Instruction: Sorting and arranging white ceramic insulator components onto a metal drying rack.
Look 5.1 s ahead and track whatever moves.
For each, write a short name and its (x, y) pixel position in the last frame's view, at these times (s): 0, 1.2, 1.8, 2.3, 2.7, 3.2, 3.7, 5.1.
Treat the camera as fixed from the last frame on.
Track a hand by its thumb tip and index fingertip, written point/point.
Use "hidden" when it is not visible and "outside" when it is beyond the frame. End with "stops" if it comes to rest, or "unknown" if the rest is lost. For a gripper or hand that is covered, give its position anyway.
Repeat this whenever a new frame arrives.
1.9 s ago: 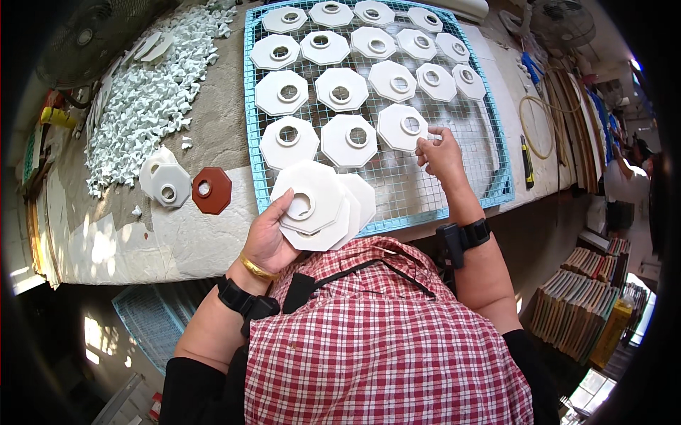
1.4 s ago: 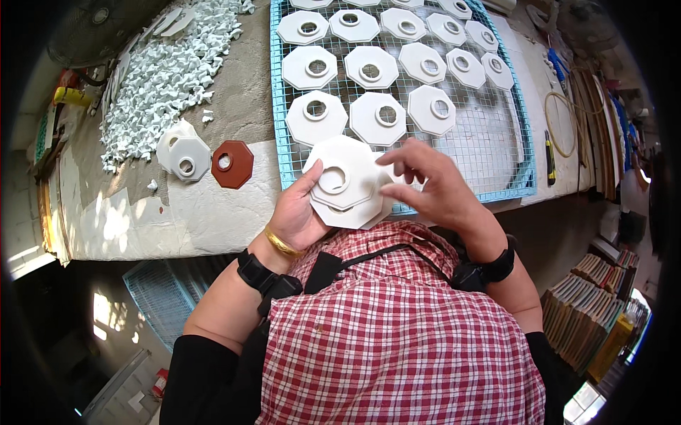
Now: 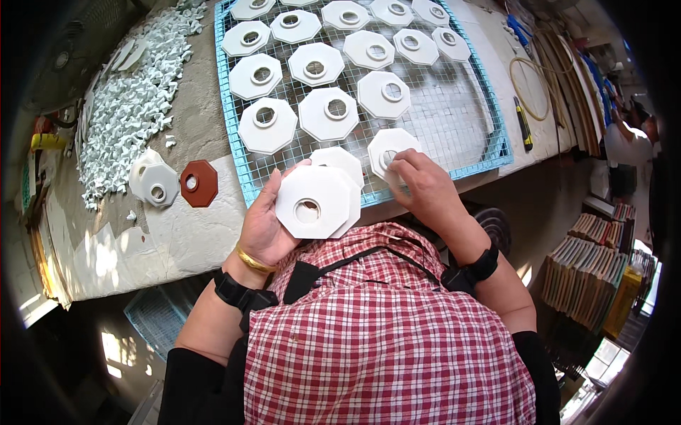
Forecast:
white octagonal ceramic plate: (312, 203) (378, 139) (436, 94) stops
white octagonal ceramic plate: (353, 207) (346, 187) (348, 197) (339, 189) (349, 174) (489, 114) (488, 86) (480, 88)
white octagonal ceramic plate: (160, 186) (160, 186) (160, 186) (160, 186) (160, 186) (160, 186) (160, 186) (141, 199)
left hand: (272, 169)/(314, 162) (301, 156)/(335, 150) (326, 186)/(332, 159) (313, 180)/(327, 156) (314, 161)/(338, 150) (347, 160)/(371, 151) (295, 178)/(317, 163) (131, 208)/(97, 206)
right hand: (397, 185)/(398, 172) (405, 155)/(408, 147) (458, 101)/(461, 96) (458, 108)/(467, 99) (365, 211)/(360, 174) (493, 119)/(490, 114) (493, 96)/(497, 96) (436, 110)/(441, 84)

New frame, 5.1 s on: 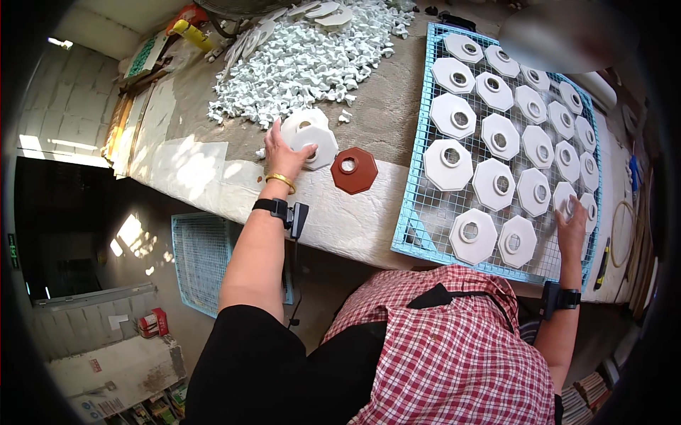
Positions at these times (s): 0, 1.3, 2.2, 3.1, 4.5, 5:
white octagonal ceramic plate: (314, 147) (362, 149) (551, 225) (557, 240) (553, 243) (553, 243)
white octagonal ceramic plate: hidden hidden (502, 220) hidden (588, 253) (583, 248)
white octagonal ceramic plate: hidden hidden (484, 241) hidden (508, 238) (489, 230)
left hand: (310, 148)/(274, 123) (362, 145)/(365, 136) (499, 206)/(504, 207) unknown
right hand: (562, 213)/(572, 197) (563, 210)/(573, 201) (563, 237)/(566, 226) (561, 259)/(564, 254) (586, 258)/(591, 256) (576, 259)/(580, 254)

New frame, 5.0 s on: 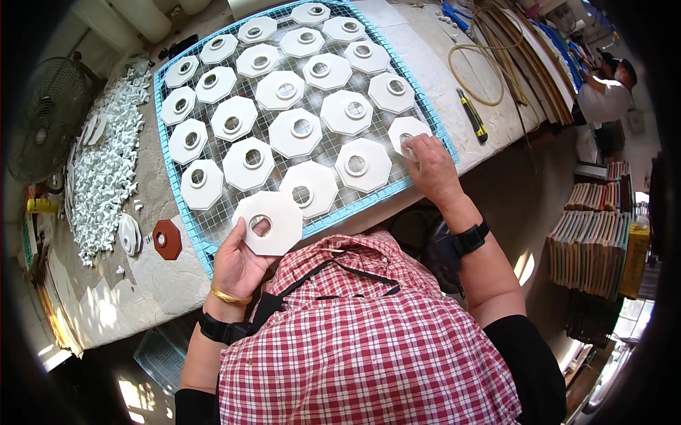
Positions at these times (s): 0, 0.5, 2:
white octagonal ceramic plate: (410, 137) (426, 142) hidden
white octagonal ceramic plate: (267, 222) (258, 230) (108, 315)
left hand: (240, 218)/(265, 205) (227, 233)/(248, 216) (229, 321)/(230, 293)
right hand: (412, 155)/(411, 147) (448, 135)/(448, 125) (272, 323)/(269, 316)

